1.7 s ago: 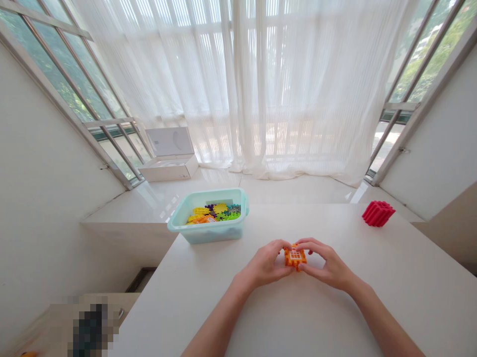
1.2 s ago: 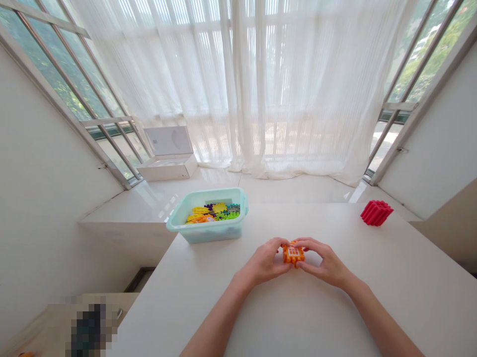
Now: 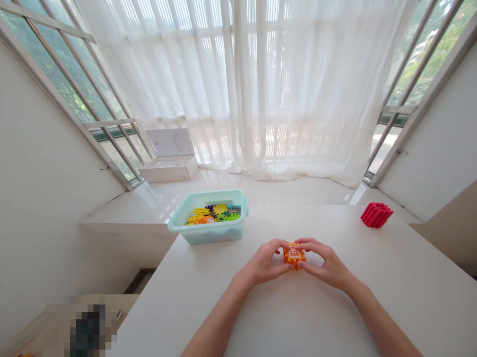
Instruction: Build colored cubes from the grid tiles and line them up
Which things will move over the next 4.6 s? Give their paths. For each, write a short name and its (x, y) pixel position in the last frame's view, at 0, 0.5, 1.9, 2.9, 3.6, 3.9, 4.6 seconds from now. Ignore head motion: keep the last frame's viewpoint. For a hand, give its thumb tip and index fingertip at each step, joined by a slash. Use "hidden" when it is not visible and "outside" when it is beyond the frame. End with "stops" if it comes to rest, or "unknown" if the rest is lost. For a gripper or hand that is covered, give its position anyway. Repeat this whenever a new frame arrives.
left hand: (294, 268)/(293, 253) (294, 268)/(294, 248) (295, 270)/(293, 246) (286, 268)/(281, 232) (215, 223)/(210, 222) unknown
right hand: (302, 262)/(294, 251) (303, 263)/(297, 251) (303, 265)/(296, 245) (304, 271)/(297, 238) (320, 232)/(308, 228) stops

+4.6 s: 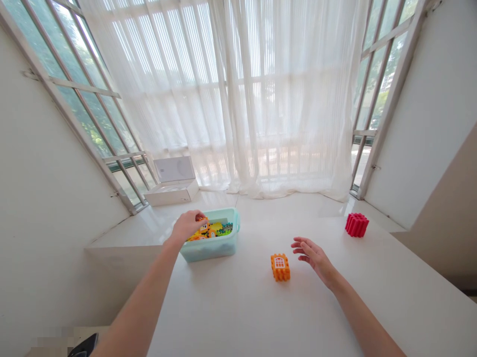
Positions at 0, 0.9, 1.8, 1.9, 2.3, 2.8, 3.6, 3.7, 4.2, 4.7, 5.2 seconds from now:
orange tile with white grid: (203, 225) (276, 255) (280, 256) (280, 258) (281, 262) stops
left hand: (208, 223)/(205, 222) (272, 253)/(271, 250) (278, 265)/(277, 253) (279, 267)/(277, 254) (280, 274)/(279, 260) (280, 277)/(280, 265) stops
right hand: (302, 242)/(294, 241) (285, 264)/(284, 251) (290, 261)/(286, 250) (289, 262)/(285, 251) (290, 268)/(285, 255) (290, 273)/(285, 258) stops

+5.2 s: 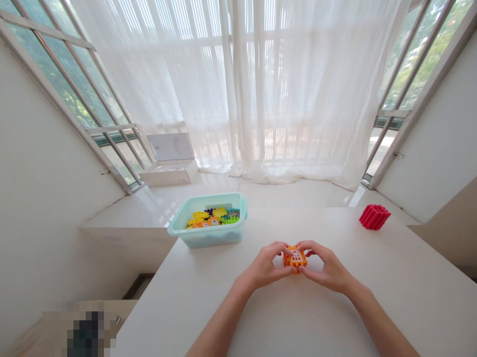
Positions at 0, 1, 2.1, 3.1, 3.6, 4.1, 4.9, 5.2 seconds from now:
left hand: (297, 272)/(294, 261) (295, 273)/(297, 256) (294, 275)/(295, 248) (295, 274)/(296, 250) (295, 272)/(296, 251) (296, 272)/(297, 253) (218, 215)/(213, 215) (216, 221)/(216, 219)
right hand: (305, 267)/(298, 254) (301, 269)/(296, 247) (302, 269)/(295, 246) (302, 269)/(294, 248) (303, 268)/(296, 248) (302, 268)/(296, 249) (308, 245)/(304, 236) (311, 241)/(307, 235)

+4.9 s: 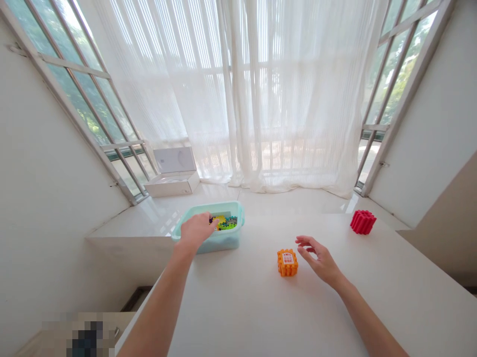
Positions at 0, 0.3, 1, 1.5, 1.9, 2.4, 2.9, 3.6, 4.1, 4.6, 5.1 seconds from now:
orange tile with white grid: hidden (214, 222) (273, 244) (286, 258) stops
left hand: (218, 221)/(213, 221) (216, 227)/(216, 225) (270, 241)/(268, 236) (283, 254)/(282, 251) (288, 273)/(288, 256) (289, 272)/(287, 261) (289, 271)/(289, 257) (289, 272)/(289, 257) (290, 272)/(288, 252) stops
right hand: (299, 247)/(296, 239) (302, 243)/(299, 238) (299, 253)/(295, 243) (291, 272)/(286, 248) (296, 267)/(289, 249) (294, 268)/(287, 252) (294, 268)/(287, 252) (294, 268)/(286, 255) stops

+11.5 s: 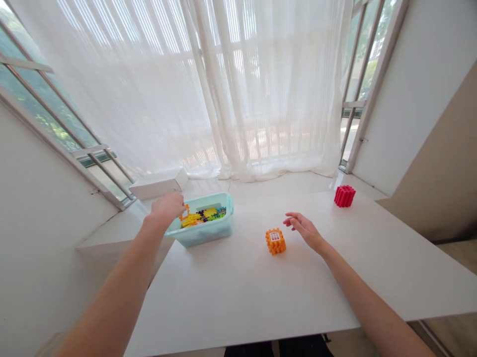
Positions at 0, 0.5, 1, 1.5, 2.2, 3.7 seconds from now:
orange tile with white grid: hidden (267, 221) (273, 236) (276, 234) (276, 237) (277, 239)
right hand: (291, 220)/(286, 217) (288, 224)/(285, 223) (281, 244)/(276, 224) (284, 240)/(280, 226) (284, 246)/(278, 232) (285, 254)/(277, 229)

